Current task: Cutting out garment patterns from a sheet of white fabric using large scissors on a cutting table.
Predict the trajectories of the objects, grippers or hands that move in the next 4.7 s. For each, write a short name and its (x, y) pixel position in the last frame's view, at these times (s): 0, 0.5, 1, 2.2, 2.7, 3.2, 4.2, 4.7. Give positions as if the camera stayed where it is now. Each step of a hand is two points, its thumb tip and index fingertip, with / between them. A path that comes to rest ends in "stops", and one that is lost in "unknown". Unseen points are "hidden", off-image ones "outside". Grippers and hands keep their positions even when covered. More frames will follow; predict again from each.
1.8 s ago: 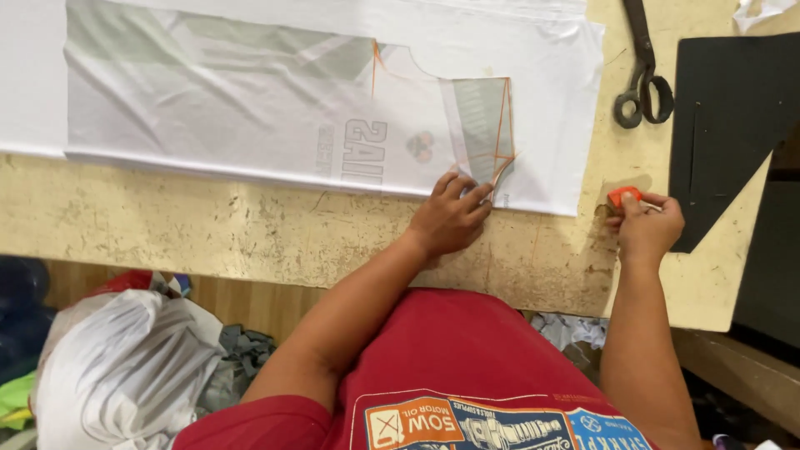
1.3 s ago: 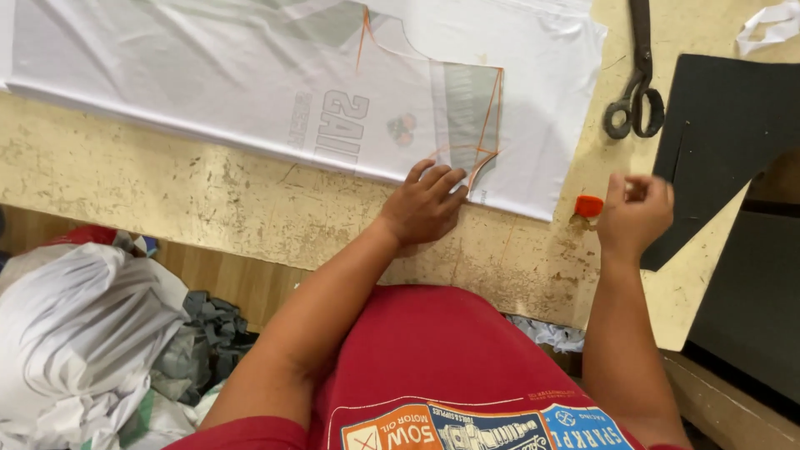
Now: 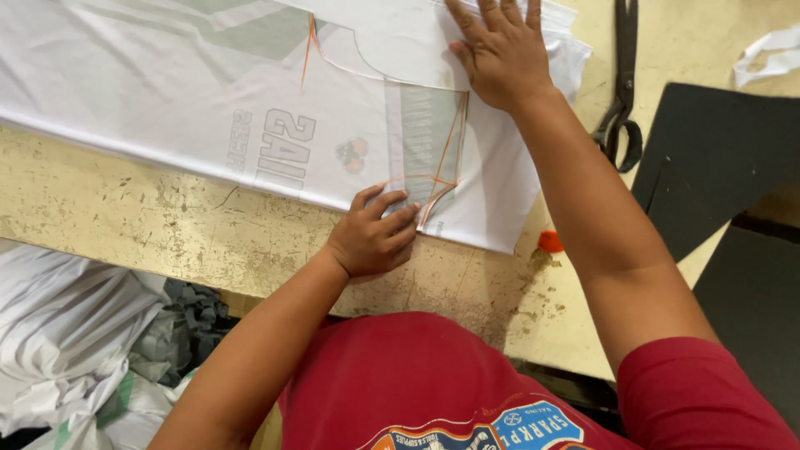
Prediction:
large black scissors: (624, 90) (614, 116) (588, 160) (512, 297) (503, 283) (503, 256) (494, 271) (436, 262)
left hand: (414, 234)/(414, 226) (408, 241)/(415, 226) (405, 235)/(403, 234) (329, 221)/(329, 206) outside unknown
right hand: (455, 38)/outside (599, 137)/(600, 123) (574, 156)/(583, 152) (460, 303)/(473, 304) (457, 291)/(461, 296) (463, 272)/(466, 274) (453, 277)/(457, 283) (395, 263)/(397, 274)

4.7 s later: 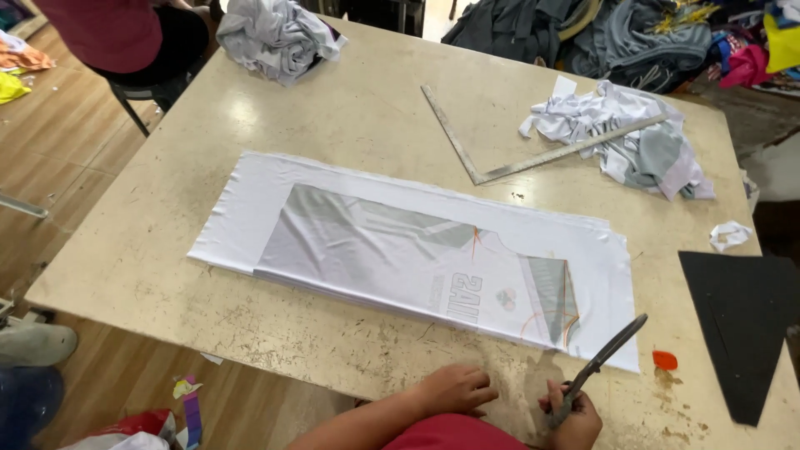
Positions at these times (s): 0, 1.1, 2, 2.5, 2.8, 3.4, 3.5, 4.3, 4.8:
orange tailor's chalk: (665, 360) (665, 360) (665, 360) (667, 366) (669, 370) (582, 246) (581, 249) stops
large black scissors: (592, 366) (624, 359) (656, 297) (666, 301) stops
left hand: (489, 414)/(494, 395) (465, 416)/(484, 413) (565, 387)/(556, 348) (554, 376)/(554, 341) (561, 381)/(561, 342) (590, 288)/(579, 270) (593, 292)/(577, 272) (592, 291)/(575, 272) (572, 288)/(571, 267)
right hand: (552, 380)/(554, 392) (596, 381)/(597, 382) (667, 335)/(658, 312) (654, 390)/(643, 359) (666, 373)/(665, 355) (578, 246)/(574, 246) (577, 250)/(572, 249) unknown

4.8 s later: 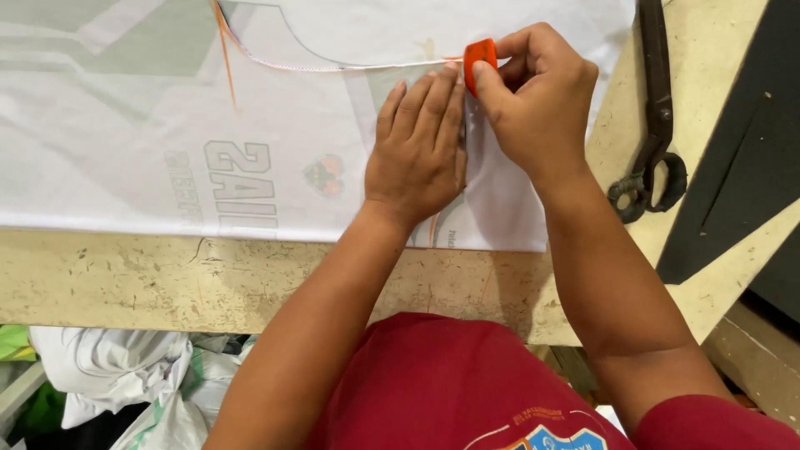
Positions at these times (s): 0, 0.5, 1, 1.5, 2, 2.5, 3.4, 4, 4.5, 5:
orange tailor's chalk: (480, 64) (490, 176) (497, 275) (553, 290) (550, 286) (550, 286) (550, 286) (550, 286) (550, 286) hidden
large black scissors: (658, 127) (658, 127) (658, 127) (658, 127) (660, 107) (660, 87) (455, 215) (383, 266) (367, 301) (353, 329)
left hand: (456, 135)/(462, 80) (451, 133)/(460, 80) (447, 131)/(459, 74) (443, 156)/(427, 97) (398, 268)/(394, 259) (392, 233)/(392, 212) (315, 271)/(313, 253) (317, 239)/(329, 226) (324, 204)/(326, 198) (339, 221)/(328, 219)
right hand: (479, 61)/(491, 67) (492, 171)/(499, 173) (494, 275)/(497, 268) (555, 269)/(568, 256) (626, 168)/(645, 142) (641, 161)/(665, 122) (415, 267)/(430, 257) (334, 297)/(348, 289) (317, 331)/(339, 329) (315, 363)/(328, 366)

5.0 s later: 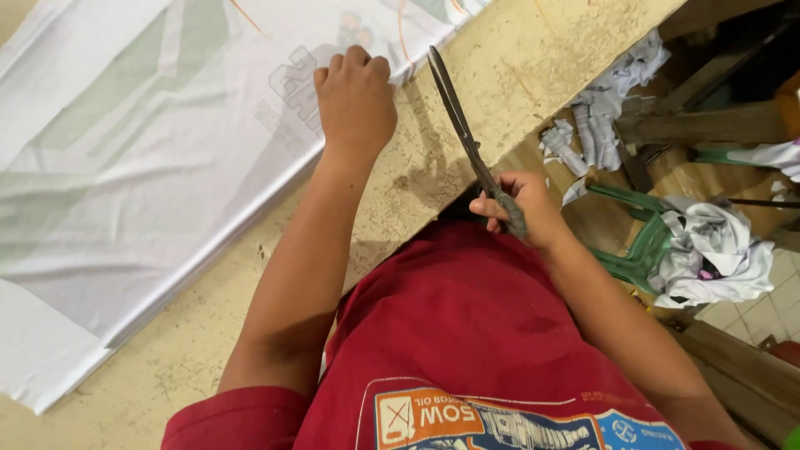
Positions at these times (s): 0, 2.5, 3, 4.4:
large black scissors: (472, 153) (450, 122) (441, 121) (402, 89)
right hand: (471, 204)/(484, 204) (445, 175)/(466, 175) (431, 177)/(445, 175) (354, 122)/(378, 145)

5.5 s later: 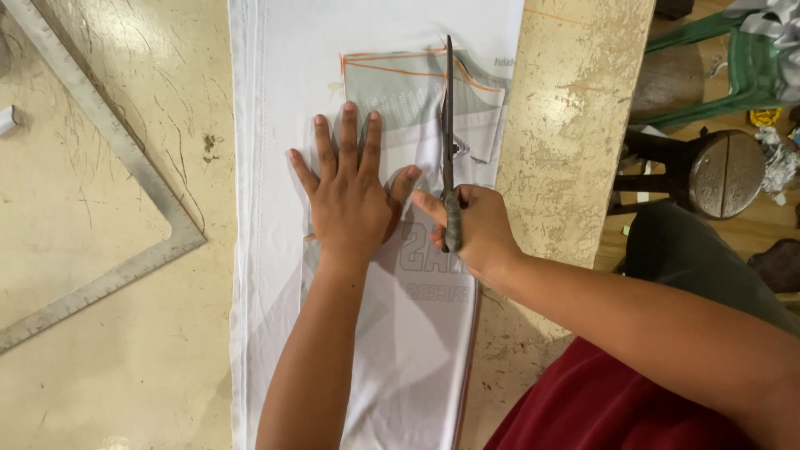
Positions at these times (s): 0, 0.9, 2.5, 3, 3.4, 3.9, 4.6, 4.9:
large black scissors: (449, 160) (614, 134) hidden outside outside outside outside outside
folded printed jersey panel: (394, 331) (394, 331) (381, 310) (387, 319) stops
left hand: (418, 169)/(375, 113) (410, 164)/(365, 114) (488, 135)/(486, 128) (490, 157)/(484, 134) outside outside (450, 126)/(428, 129) (445, 127)/(430, 122)
right hand: (415, 196)/(448, 218) (587, 181)/(574, 194) unknown

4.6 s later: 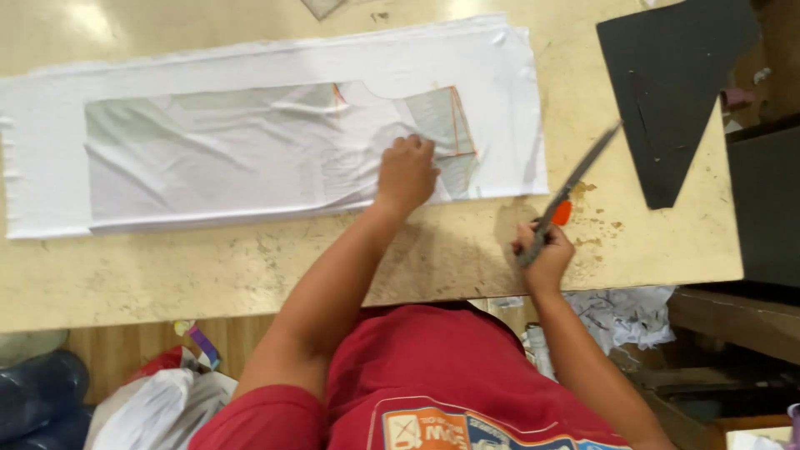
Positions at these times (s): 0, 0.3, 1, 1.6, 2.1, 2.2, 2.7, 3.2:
orange tailor's chalk: (561, 212) (561, 212) (561, 212) (561, 212) (556, 215) (552, 215) (497, 132) (358, 61)
large black scissors: (560, 200) (567, 200) (570, 204) (596, 142) stops
folded printed jersey panel: (281, 156) (280, 161) (275, 163) (277, 155) (252, 156) stops
left hand: (434, 174)/(427, 155) (432, 169)/(433, 157) (433, 166)/(434, 160) (413, 170)/(427, 162) (357, 123)/(337, 102) (360, 124)/(337, 102) (368, 120)/(339, 102) (370, 111)/(336, 93)
right hand: (518, 226)/(525, 228) (522, 228)/(529, 232) (528, 227)/(534, 232) (596, 179)/(602, 168) (542, 222)/(560, 210) (540, 222)/(556, 206) (490, 139)/(491, 125) (360, 65)/(349, 50)

